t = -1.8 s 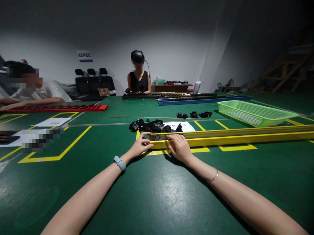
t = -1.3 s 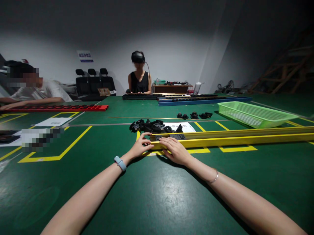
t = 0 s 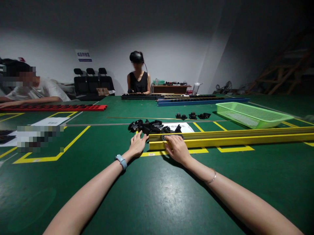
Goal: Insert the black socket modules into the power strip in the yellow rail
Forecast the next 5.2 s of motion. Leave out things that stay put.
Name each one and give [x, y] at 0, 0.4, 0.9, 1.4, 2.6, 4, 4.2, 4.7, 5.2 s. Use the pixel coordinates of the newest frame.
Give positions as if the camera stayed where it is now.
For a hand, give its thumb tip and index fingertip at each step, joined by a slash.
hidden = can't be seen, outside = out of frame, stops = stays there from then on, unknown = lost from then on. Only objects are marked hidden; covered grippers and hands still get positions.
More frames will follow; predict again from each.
left hand: [146, 136]/[148, 137] [147, 136]/[148, 135] [144, 134]/[145, 131] [144, 135]/[147, 138] [146, 139]/[143, 135] [147, 139]/[145, 132] stops
right hand: [167, 145]/[164, 138] [167, 144]/[164, 138] [167, 144]/[164, 138] [167, 144]/[164, 139] [164, 153]/[163, 154] stops

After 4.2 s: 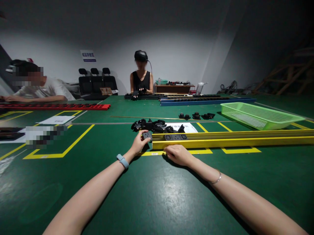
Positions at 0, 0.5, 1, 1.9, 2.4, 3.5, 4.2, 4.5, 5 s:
black socket module with pin holes: [147, 136] [147, 137] [147, 137] [148, 137] [148, 138] [150, 138] [150, 138] [151, 138] [155, 138]

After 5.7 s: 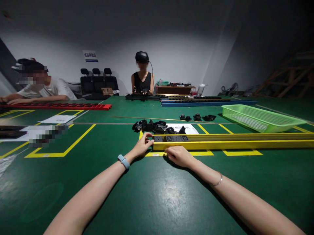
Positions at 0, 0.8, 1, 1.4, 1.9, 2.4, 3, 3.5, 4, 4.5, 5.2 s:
black socket module with pin holes: [158, 138] [162, 139] [162, 138] [162, 138] [162, 138] [162, 138] [162, 138] stops
left hand: [154, 141]/[153, 137] [155, 141]/[158, 139] stops
right hand: [168, 154]/[167, 155] [169, 154]/[167, 155] [171, 150]/[168, 149] [181, 147]/[177, 137] [184, 145]/[179, 138] [187, 143]/[181, 138] [186, 144]/[183, 139] [185, 141]/[183, 140] [186, 140]/[187, 141] [190, 139]/[190, 139] [183, 146]/[178, 140]

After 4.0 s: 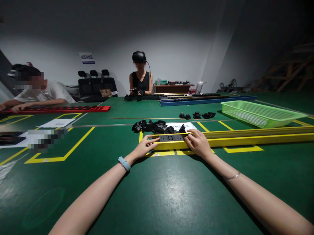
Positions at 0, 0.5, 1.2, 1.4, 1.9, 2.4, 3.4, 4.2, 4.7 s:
black module with round ring: [186, 136] [189, 137] hidden hidden hidden [193, 136] stops
black socket module with pin holes: [179, 138] [180, 137] [182, 137] [182, 136] [184, 136] stops
black socket module with pin holes: [163, 138] [165, 138] [165, 138] [165, 137] [165, 138] [167, 138] [171, 138] stops
left hand: [156, 144]/[159, 139] [156, 144]/[160, 139] [157, 144]/[160, 140] [156, 144]/[159, 140] [157, 144]/[160, 141] [157, 147]/[157, 143] [145, 137]/[146, 135] [143, 133]/[145, 133] [142, 136]/[145, 131]
right hand: [186, 139]/[187, 140] [190, 137]/[190, 138] [183, 145]/[178, 139] [183, 145]/[178, 139] [184, 143]/[182, 140] [159, 153]/[156, 141] [164, 153]/[158, 147] [164, 156]/[157, 154] [164, 158]/[160, 158]

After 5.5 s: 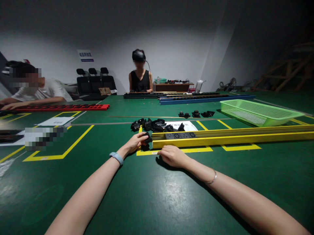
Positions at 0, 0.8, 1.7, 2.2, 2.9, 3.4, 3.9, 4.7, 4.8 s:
black module with round ring: [148, 137] [149, 138] [150, 138] [151, 138] [156, 137] [162, 137] [162, 136] hidden hidden
left hand: [149, 137]/[150, 135] [147, 136]/[149, 135] [148, 136]/[151, 138] [148, 135]/[148, 135] [149, 137]/[152, 136] [153, 140]/[157, 141] [155, 144]/[158, 141] [156, 146]/[154, 150] [156, 146]/[153, 151]
right hand: [162, 155]/[159, 156] [162, 156]/[159, 156] [163, 156]/[160, 157] [162, 155]/[160, 157] [163, 155]/[160, 157] [162, 155]/[160, 157] [162, 148]/[156, 145] [155, 143]/[156, 143] [156, 143]/[157, 143]

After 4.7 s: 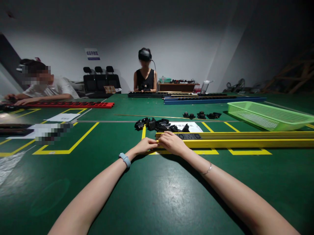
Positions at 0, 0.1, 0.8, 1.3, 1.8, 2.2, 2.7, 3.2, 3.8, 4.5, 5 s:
black module with round ring: [197, 136] [199, 136] [207, 137] stops
black socket module with pin holes: [189, 136] [191, 137] [199, 136] stops
black module with round ring: [182, 136] [183, 137] [191, 136] stops
left hand: [160, 146]/[158, 150] [160, 145]/[156, 150] [160, 145]/[159, 148] [149, 129]/[153, 131] [147, 126]/[152, 130] [148, 126]/[152, 130] [148, 126]/[153, 129] [151, 126]/[154, 129] [153, 126]/[155, 130] [152, 126]/[155, 131] [147, 130]/[147, 127]
right hand: [159, 143]/[160, 143] [160, 143]/[161, 143] [161, 143]/[167, 142] [161, 147]/[159, 147] [154, 156]/[154, 157] stops

